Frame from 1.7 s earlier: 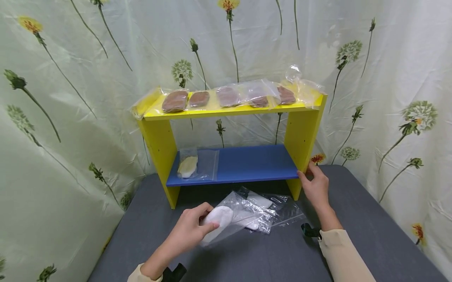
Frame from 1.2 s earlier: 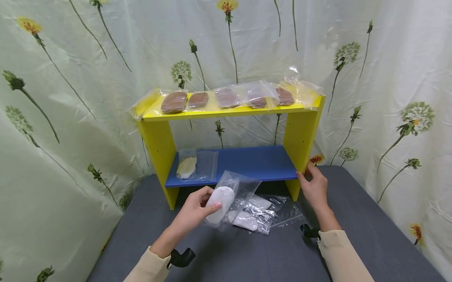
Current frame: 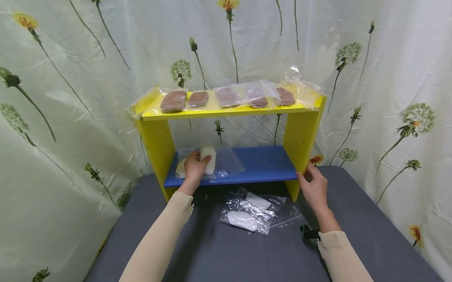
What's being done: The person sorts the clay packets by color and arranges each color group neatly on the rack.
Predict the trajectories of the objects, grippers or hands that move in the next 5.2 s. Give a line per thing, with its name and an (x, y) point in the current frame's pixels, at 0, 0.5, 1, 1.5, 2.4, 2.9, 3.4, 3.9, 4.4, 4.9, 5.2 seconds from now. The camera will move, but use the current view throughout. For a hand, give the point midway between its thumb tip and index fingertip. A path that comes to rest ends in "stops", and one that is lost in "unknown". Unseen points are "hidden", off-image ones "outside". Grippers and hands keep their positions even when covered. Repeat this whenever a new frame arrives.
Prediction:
left hand: (204, 155) (207, 156) (206, 159) (192, 158) (155, 171) (161, 175) stops
right hand: (298, 168) (298, 168) (298, 168) (298, 168) (298, 167) (298, 167) (300, 167) (303, 171) (266, 190) (239, 216) (238, 223)

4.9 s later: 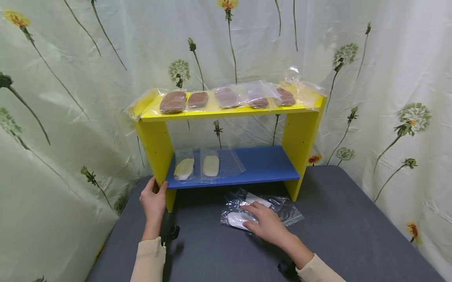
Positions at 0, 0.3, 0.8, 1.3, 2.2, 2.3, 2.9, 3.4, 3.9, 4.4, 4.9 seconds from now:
white clay packet in clear bag: (242, 221) (241, 220) (242, 223) (239, 220) (233, 179) (234, 175) (254, 156) (265, 155) (272, 159) stops
right hand: (240, 217) (239, 224) (243, 227) (242, 222) (233, 181) (235, 178) (256, 158) (267, 153) (270, 160) (271, 167) (271, 165)

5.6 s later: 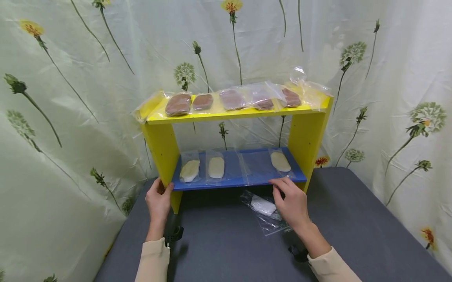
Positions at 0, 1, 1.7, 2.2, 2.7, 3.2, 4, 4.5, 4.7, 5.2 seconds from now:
white clay packet in clear bag: (263, 206) (262, 206) (263, 206) (265, 208) (261, 206) (252, 208) (239, 164) (238, 143) (241, 145) (243, 163)
right hand: (270, 185) (259, 210) (262, 208) (263, 207) (258, 205) (253, 207) (239, 158) (239, 141) (241, 144) (241, 162)

